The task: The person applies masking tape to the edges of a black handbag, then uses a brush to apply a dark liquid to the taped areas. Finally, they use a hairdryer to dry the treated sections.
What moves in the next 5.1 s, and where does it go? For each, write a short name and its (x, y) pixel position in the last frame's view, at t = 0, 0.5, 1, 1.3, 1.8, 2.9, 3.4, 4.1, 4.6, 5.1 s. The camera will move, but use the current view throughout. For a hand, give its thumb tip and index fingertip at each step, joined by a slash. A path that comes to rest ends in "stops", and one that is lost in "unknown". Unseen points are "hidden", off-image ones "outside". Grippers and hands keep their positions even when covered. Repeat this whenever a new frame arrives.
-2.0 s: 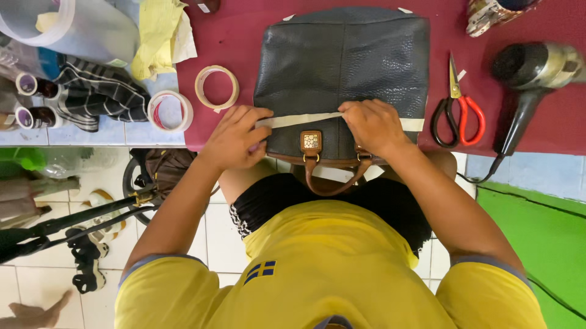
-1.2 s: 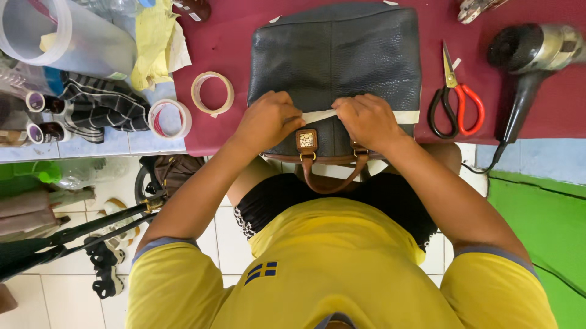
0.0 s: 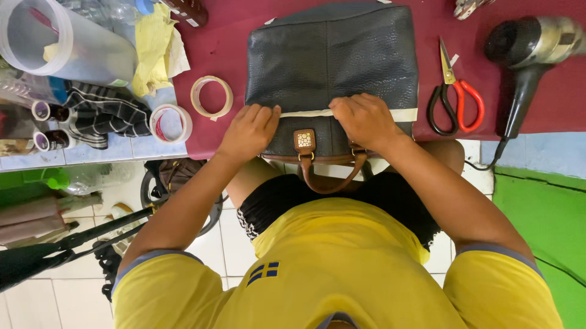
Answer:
left hand: (275, 116)/(277, 111) (264, 120)/(264, 114) (261, 121)/(261, 119) (257, 125)/(254, 122) (252, 126)/(250, 124) (320, 115)/(316, 118) (321, 116)/(322, 116) (325, 117)/(323, 118) (328, 112)/(323, 113) (327, 111)/(326, 109)
right hand: (338, 107)/(342, 115) (336, 107)/(341, 115) (335, 109)/(341, 115) (335, 110)/(340, 114) (335, 110)/(344, 115) (335, 111)/(343, 113) (346, 118)/(342, 111) (337, 108)/(342, 111) (337, 111)/(342, 113) (357, 116)/(358, 112)

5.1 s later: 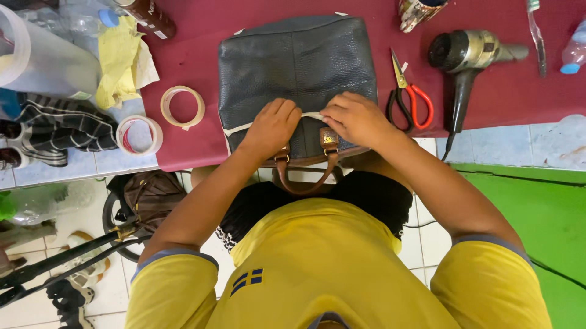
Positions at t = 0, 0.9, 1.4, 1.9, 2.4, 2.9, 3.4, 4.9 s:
left hand: (297, 117)/(296, 115) (299, 118)/(296, 119) (316, 116)/(316, 116) (326, 114)/(321, 119) (326, 115)/(326, 116) (324, 112)/(323, 113) (330, 111)/(326, 118) (334, 121)/(329, 124)
right hand: (325, 120)/(326, 117) (325, 116)/(321, 112) (321, 112)/(325, 113) (347, 123)/(347, 120) (347, 112)/(348, 114) (352, 115)/(355, 115) (355, 121)/(355, 124) (354, 122)/(359, 125)

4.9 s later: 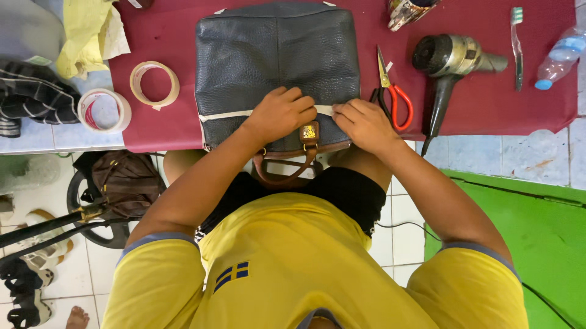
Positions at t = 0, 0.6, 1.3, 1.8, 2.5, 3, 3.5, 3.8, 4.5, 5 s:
strip of cream masking tape: (279, 111) (280, 111) (280, 111) (282, 110) (283, 110) (285, 109) (286, 109) (284, 111) (294, 110) (296, 110)
left hand: (312, 112)/(308, 115) (312, 112)/(305, 116) (310, 110)/(305, 116) (311, 106)/(312, 111) (313, 106)/(308, 115) (313, 106)/(306, 114) (321, 109)/(315, 112) (323, 104)/(317, 105) (340, 105)/(336, 105) (342, 106)/(337, 105)
right hand: (332, 115)/(337, 119) (332, 121)/(337, 123) (333, 118)/(338, 122) (334, 118)/(340, 121) (327, 113)/(334, 112) (326, 103)/(329, 109) (334, 103)/(340, 106) (352, 111)/(359, 107) (358, 106)/(361, 107) (360, 107)/(366, 100)

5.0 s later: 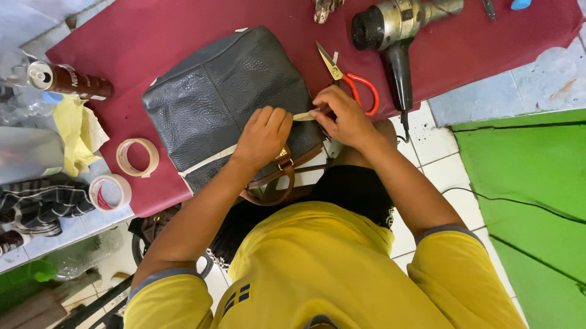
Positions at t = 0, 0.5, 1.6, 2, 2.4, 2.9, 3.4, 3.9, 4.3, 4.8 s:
strip of cream masking tape: (249, 140) (249, 140) (247, 143) (241, 146) (237, 148) (236, 150) (222, 155) (218, 158) stops
left hand: (290, 120)/(287, 119) (287, 120)/(287, 117) (302, 113)/(303, 117) (300, 118)/(296, 123) (265, 138)/(264, 138) (236, 153)/(236, 151) (187, 189)/(173, 177) (177, 179)/(176, 178) (181, 178)/(182, 177) (180, 176)/(182, 176)
right hand: (312, 112)/(314, 104) (311, 116)/(312, 112) (311, 111)/(315, 116) (308, 116)/(312, 110) (310, 116)/(311, 116) (260, 143)/(253, 141) (223, 173)/(213, 164) (184, 177)/(179, 177) stops

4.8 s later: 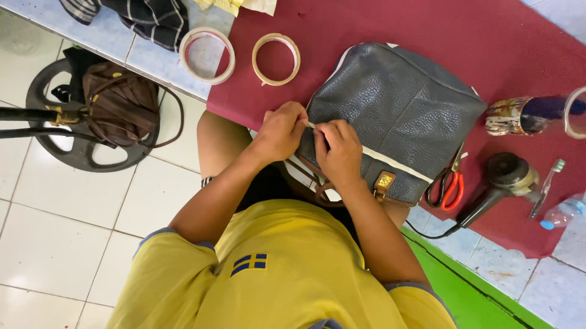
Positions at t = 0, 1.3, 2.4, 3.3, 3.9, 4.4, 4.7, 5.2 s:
strip of cream masking tape: (368, 152) (370, 151) (374, 155) (373, 153) (383, 159) (378, 155) stops
left hand: (306, 121)/(305, 122) (302, 115)/(301, 108) (298, 130)/(307, 113) (311, 126)/(307, 121) (346, 164)/(350, 143) (378, 156)/(374, 155) (373, 155)/(372, 152) (379, 151)/(374, 152)
right hand: (318, 127)/(318, 128) (315, 132)/(309, 121) (317, 133)/(310, 124) (375, 143)/(371, 138) (412, 182)/(419, 174) (385, 157)/(386, 156) (377, 157)/(384, 155) (379, 159)/(387, 162)

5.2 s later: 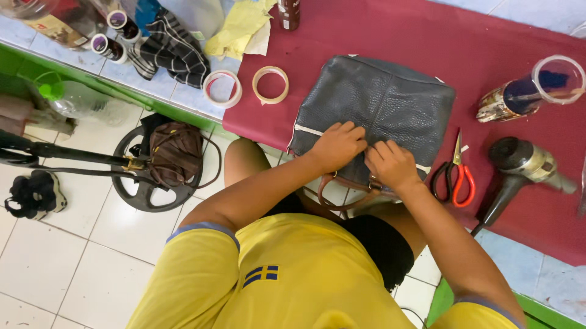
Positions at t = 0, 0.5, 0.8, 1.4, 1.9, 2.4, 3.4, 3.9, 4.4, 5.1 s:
left hand: (362, 145)/(359, 147) (359, 177)/(360, 151) (358, 189)/(358, 151) (350, 188)/(351, 146) (351, 190)/(352, 146) (350, 189)/(354, 146) (360, 184)/(354, 144) (358, 185)/(352, 144) stops
right hand: (366, 155)/(375, 158) (368, 155)/(370, 151) (357, 167)/(366, 148) (355, 175)/(376, 155) (401, 184)/(427, 169) (428, 175)/(439, 160) (426, 174)/(429, 171) (427, 173)/(431, 172) (425, 176)/(430, 172) (423, 176)/(428, 174)

